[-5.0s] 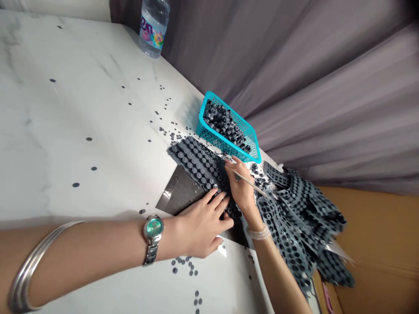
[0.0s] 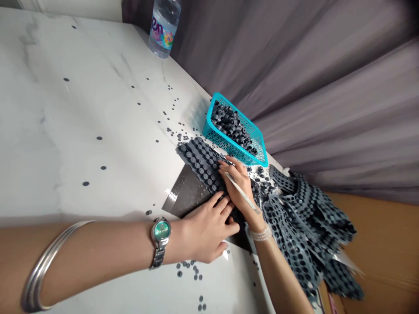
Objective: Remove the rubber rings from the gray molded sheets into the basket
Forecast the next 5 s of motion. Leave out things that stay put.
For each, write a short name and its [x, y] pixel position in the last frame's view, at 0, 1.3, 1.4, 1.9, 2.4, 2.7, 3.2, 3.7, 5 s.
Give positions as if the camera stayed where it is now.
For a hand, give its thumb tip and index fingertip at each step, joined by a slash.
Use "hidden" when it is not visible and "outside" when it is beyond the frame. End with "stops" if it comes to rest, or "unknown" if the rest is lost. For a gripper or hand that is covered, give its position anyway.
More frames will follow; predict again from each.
thin white metal picking tool: [242, 193] [248, 182] [249, 184] [241, 189] [238, 175] [244, 174] [249, 228] [256, 205] [267, 266]
gray molded sheet of rubber rings: [223, 178] [224, 178] [224, 178] [224, 178] [225, 176] [224, 176] [223, 179] [222, 190] [220, 189]
left hand: [231, 244]/[232, 221] [230, 243]/[232, 221] [230, 244]/[232, 221] [230, 244]/[232, 222] [231, 243]/[232, 221] [234, 245]/[236, 223] [204, 174]/[207, 166] [210, 200]/[214, 177] [211, 201]/[212, 179]
right hand: [222, 171]/[218, 170] [231, 163]/[227, 163] [229, 165]/[225, 164] [220, 168]/[216, 167] [227, 159]/[222, 159] [227, 158]/[223, 161] [233, 198]/[229, 198] [234, 184]/[231, 181] [242, 247]/[243, 239]

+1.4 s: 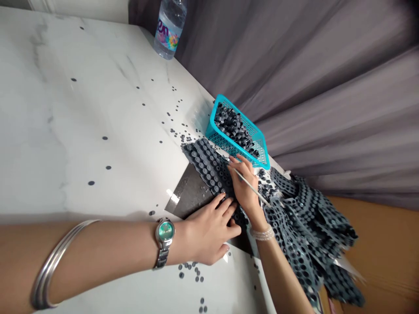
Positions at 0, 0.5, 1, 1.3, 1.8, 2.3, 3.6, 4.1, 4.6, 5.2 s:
thin white metal picking tool: [251, 187] [243, 191] [240, 177] [246, 176] [251, 230] [258, 208] [269, 269] [288, 272] [309, 275] [240, 210]
gray molded sheet of rubber rings: [226, 180] [226, 179] [227, 177] [226, 177] [225, 181] [224, 192] [222, 191] [224, 199] [224, 197] [225, 192]
left hand: [231, 246]/[233, 223] [231, 246]/[233, 224] [232, 245]/[233, 223] [236, 247]/[237, 225] [206, 175]/[210, 167] [212, 201]/[216, 178] [213, 203]/[214, 180] stops
right hand: [231, 167]/[227, 166] [222, 170]/[218, 169] [229, 160]/[224, 160] [229, 160]/[225, 162] [235, 200]/[231, 199] [236, 186]/[233, 183] [244, 249]/[245, 241] unknown

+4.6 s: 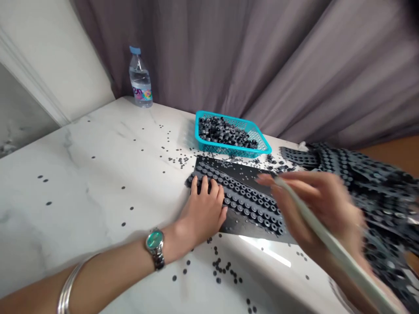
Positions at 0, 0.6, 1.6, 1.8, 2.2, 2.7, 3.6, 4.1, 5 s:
thin white metal picking tool: [331, 242] [255, 204] [246, 203] [261, 186] [256, 208] [252, 211] [254, 209] [260, 191] [255, 186]
right hand: [268, 197]/[274, 183] [230, 185]/[224, 182] [228, 181]/[223, 183] [238, 171]/[235, 171] [229, 189]/[223, 187] [227, 189]/[221, 188] [228, 189]/[221, 187] [234, 174]/[232, 174] [232, 171]/[227, 170]

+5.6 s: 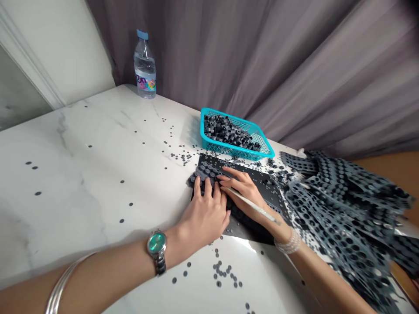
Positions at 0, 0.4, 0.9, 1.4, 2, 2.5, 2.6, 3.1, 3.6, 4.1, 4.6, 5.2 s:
thin white metal picking tool: [253, 205] [250, 197] [246, 190] [242, 196] [246, 197] [250, 198] [247, 199] [250, 185] [241, 188] [247, 186] [243, 192] [242, 182]
right hand: [226, 187]/[218, 183] [235, 175]/[227, 174] [221, 176]/[216, 176] [221, 175]/[216, 175] [220, 183]/[213, 183] [221, 183]/[215, 182] [221, 183]/[214, 182] [224, 169]/[221, 170] [216, 174]/[212, 175] [221, 172]/[218, 173] [214, 180]/[208, 179] [216, 168]/[213, 169]

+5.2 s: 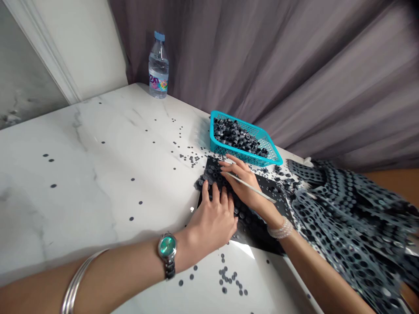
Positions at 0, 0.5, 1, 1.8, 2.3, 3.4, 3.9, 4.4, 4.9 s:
thin white metal picking tool: [251, 188] [243, 189] [245, 184] [243, 187] [250, 191] [302, 205] [329, 265] [340, 272] [303, 264]
left hand: [237, 215]/[230, 193] [238, 215]/[230, 193] [237, 215]/[231, 193] [237, 216]/[230, 193] [237, 216]/[230, 193] [236, 214]/[231, 192] [229, 199]/[227, 182] [271, 249]/[271, 226] [261, 249]/[259, 222]
right hand: [224, 171]/[221, 172] [219, 174]/[215, 175] [222, 170]/[217, 169] [219, 171]/[215, 170] [222, 177]/[218, 177] [268, 184]/[264, 180] [290, 228]/[282, 223] [305, 234]/[299, 227] [273, 225]/[265, 221]

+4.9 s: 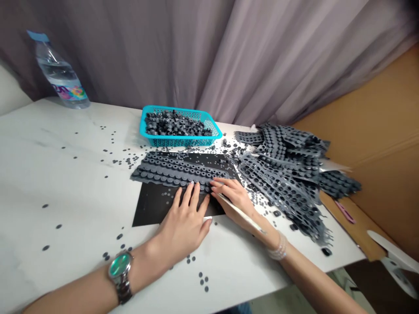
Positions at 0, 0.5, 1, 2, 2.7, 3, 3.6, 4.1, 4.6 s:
thin white metal picking tool: [242, 214] [238, 219] [248, 222] [243, 210] [239, 193] [243, 221] [228, 223] [236, 202] [226, 214]
right hand: [215, 193]/[211, 193] [216, 192]/[210, 193] [218, 197]/[215, 200] [217, 188]/[213, 189] [224, 176]/[219, 175] [213, 195]/[210, 197] [211, 196]/[203, 195] [211, 184]/[207, 185] [206, 187]/[200, 188]

